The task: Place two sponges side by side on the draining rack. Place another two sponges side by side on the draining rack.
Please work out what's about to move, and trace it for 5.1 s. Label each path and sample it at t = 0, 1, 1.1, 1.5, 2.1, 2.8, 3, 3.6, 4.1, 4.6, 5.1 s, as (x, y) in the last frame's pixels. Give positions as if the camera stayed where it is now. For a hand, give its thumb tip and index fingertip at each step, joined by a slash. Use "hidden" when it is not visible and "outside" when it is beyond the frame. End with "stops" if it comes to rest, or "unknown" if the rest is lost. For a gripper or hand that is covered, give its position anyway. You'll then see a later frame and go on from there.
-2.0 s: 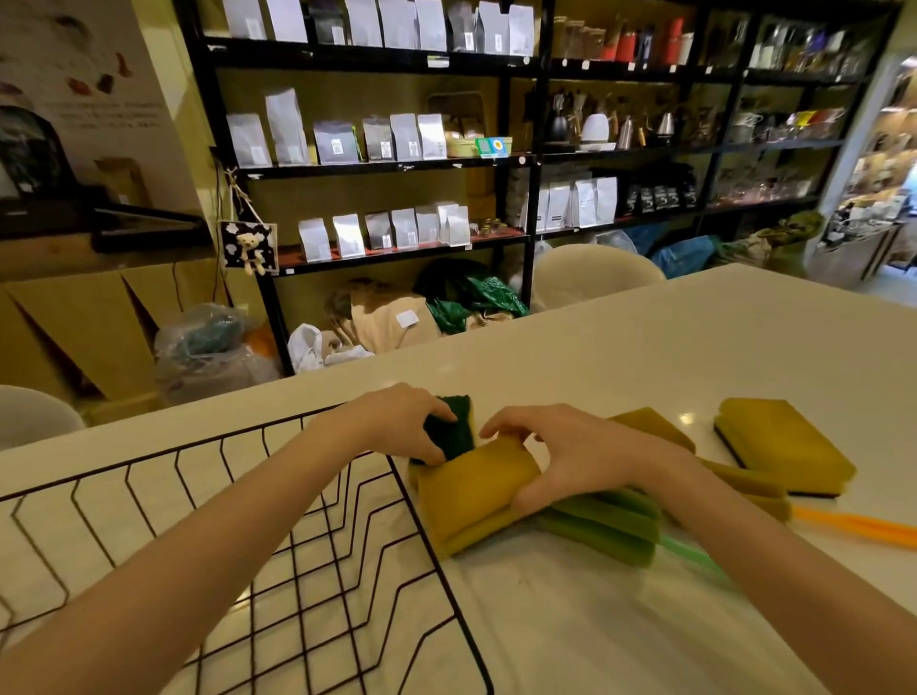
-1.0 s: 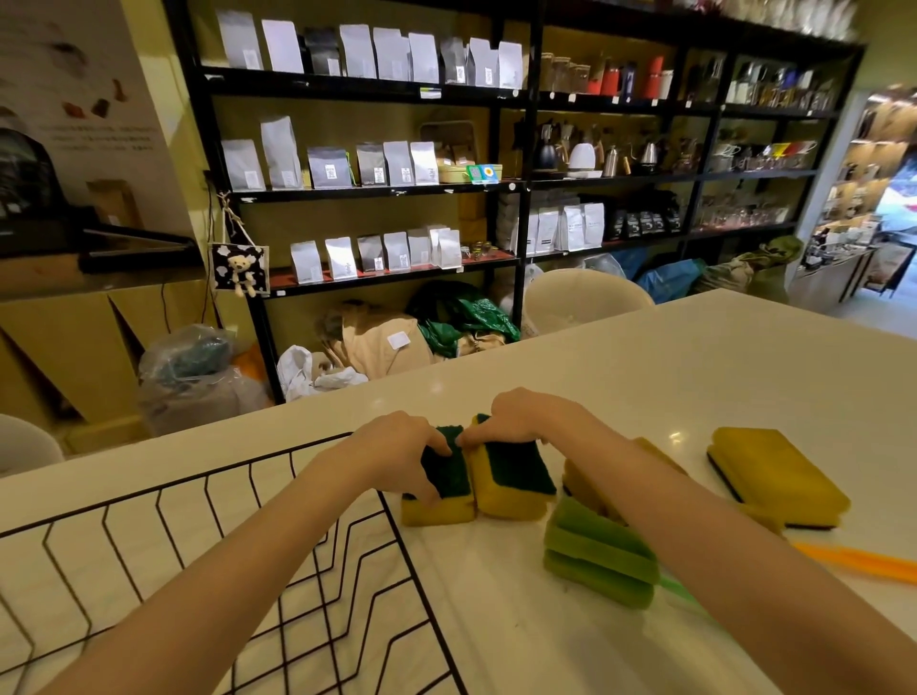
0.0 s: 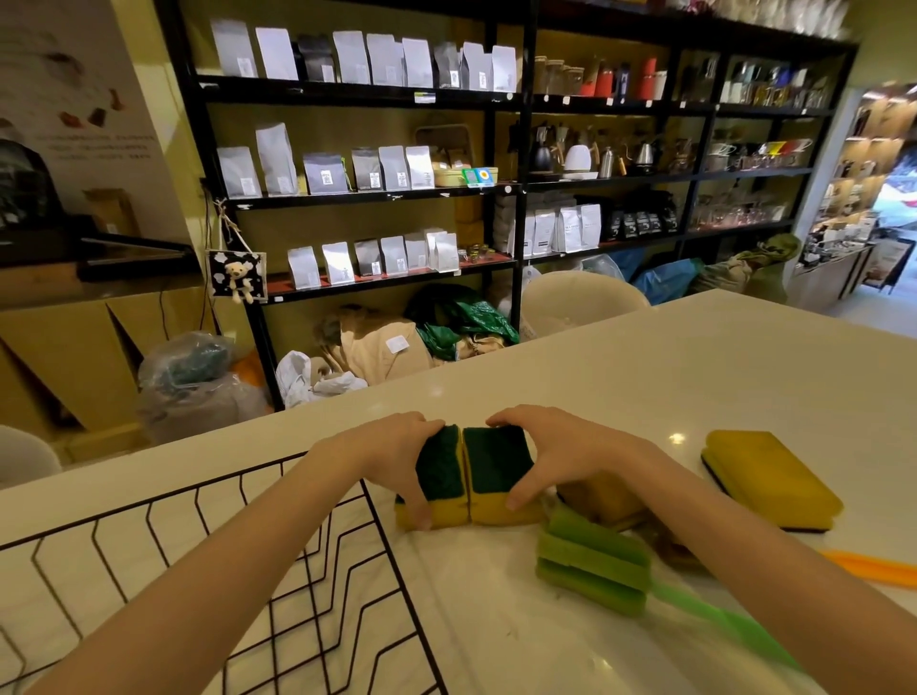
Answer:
yellow and green sponge: (436, 479) outside outside outside outside outside stops
yellow and green sponge: (502, 474) outside outside outside outside outside stops
yellow and green sponge: (602, 496) (602, 496) (602, 496) (602, 496) (602, 496) (602, 496) (602, 496) (602, 496) (633, 495) stops
yellow and green sponge: (769, 480) (769, 480) (769, 480) (769, 480) (769, 480) (769, 480) (769, 480) (769, 480) (760, 470) (751, 424) (748, 476)
left hand: (434, 516)/(450, 428) outside outside outside outside (21, 684)/(131, 521) (276, 556)/(320, 431) (676, 476)/(675, 406) (654, 489)/(667, 454) (650, 503)/(673, 460) (651, 503)/(674, 458)
right hand: (502, 498)/(483, 415) outside outside outside outside (48, 674)/(49, 522) (268, 577)/(252, 431) (689, 470)/(677, 392) (732, 501)/(744, 442) (740, 444)/(760, 389) (702, 480)/(647, 406)

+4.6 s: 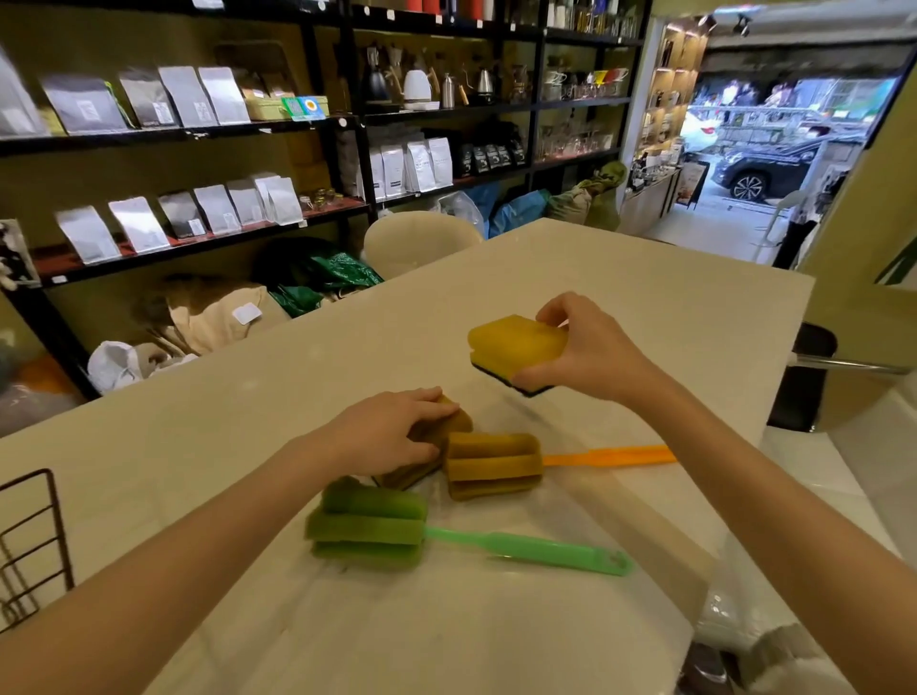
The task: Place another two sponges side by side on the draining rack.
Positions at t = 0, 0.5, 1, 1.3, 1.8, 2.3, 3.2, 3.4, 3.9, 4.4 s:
yellow and green sponge: (426, 441) (426, 441) (424, 439) (427, 426) (412, 411) (405, 425) (400, 433) (391, 425) (143, 466) outside
yellow and green sponge: (517, 353) (527, 401) (501, 396) (494, 391) (494, 394) (493, 396) (495, 397) (498, 396) (323, 385) outside
left hand: (443, 447)/(467, 398) (444, 446)/(468, 396) (445, 449)/(468, 393) (444, 468)/(462, 389) (395, 380)/(401, 369) (356, 417)/(379, 397) (399, 472)/(429, 394) (406, 464)/(417, 379) (233, 491)/(230, 355) outside
right hand: (514, 373)/(533, 316) (492, 411)/(447, 348) (443, 390)/(449, 351) (483, 401)/(485, 363) (488, 407)/(486, 363) (487, 410)/(486, 366) (492, 412)/(487, 367) (486, 410)/(489, 365) (291, 392)/(334, 329) outside

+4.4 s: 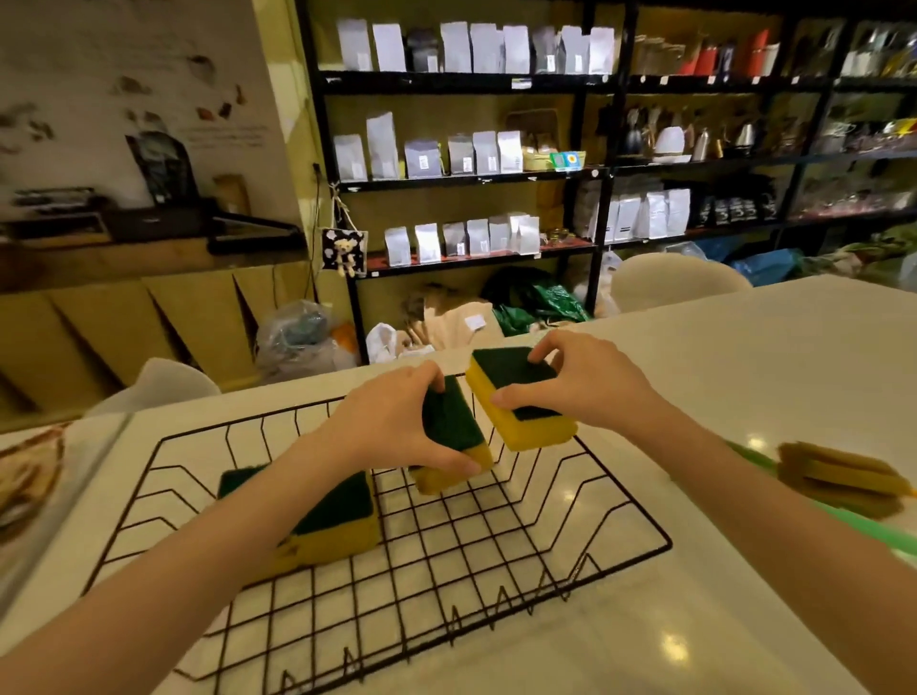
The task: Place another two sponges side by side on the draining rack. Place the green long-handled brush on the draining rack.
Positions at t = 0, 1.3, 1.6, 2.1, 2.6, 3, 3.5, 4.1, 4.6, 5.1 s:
yellow and green sponge: (449, 434) (428, 483) (428, 458) stops
yellow and green sponge: (519, 397) (472, 463) (479, 464) stops
green long-handled sponge brush: (817, 504) (817, 504) (817, 504) (817, 504) (780, 494) (774, 497) (721, 415) (431, 425) (346, 556) (345, 572)
left hand: (486, 467)/(453, 392) (451, 518)/(425, 449) (461, 472)/(447, 426) (691, 422)/(690, 359) (734, 489)/(747, 427) (718, 491)/(729, 449) (667, 414)/(686, 361) (370, 457)/(386, 386) (273, 617)/(285, 539) (269, 622)/(285, 548)
right hand: (490, 393)/(524, 358) (436, 457)/(471, 440) (464, 454)/(473, 436) (685, 420)/(674, 368) (836, 512)/(827, 486) (854, 528)/(842, 510) (799, 442)/(793, 421) (488, 428)/(474, 410) (390, 543)/(376, 540) (381, 554)/(367, 547)

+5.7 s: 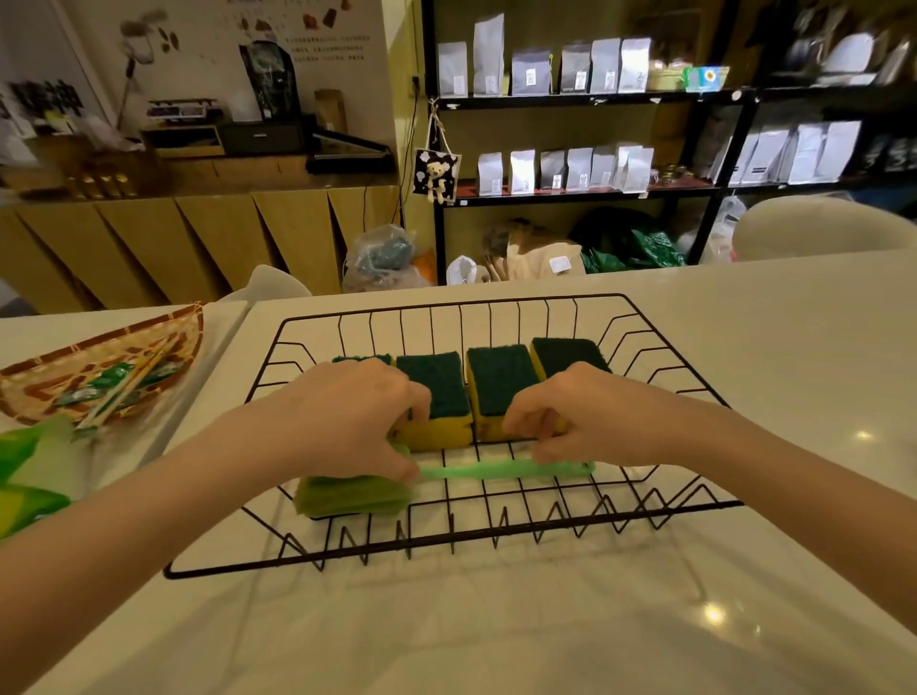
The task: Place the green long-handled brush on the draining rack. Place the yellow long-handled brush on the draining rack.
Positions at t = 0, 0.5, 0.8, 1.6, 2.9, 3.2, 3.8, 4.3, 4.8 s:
yellow long-handled sponge brush: outside outside outside outside (603, 356) (478, 409) (488, 316) (517, 316) (549, 466)
left hand: (437, 472)/(437, 419) (734, 387)/(727, 335) outside outside (520, 417)/(544, 318) (414, 452)/(444, 364) (429, 338)/(363, 202) (458, 404)/(470, 390) (447, 482)/(464, 473)
right hand: (524, 453)/(496, 429) (744, 388)/(715, 323) outside outside (618, 351)/(601, 336) (509, 404)/(496, 397) (506, 344)/(491, 334) (524, 353)/(502, 355) (606, 471)/(562, 428)

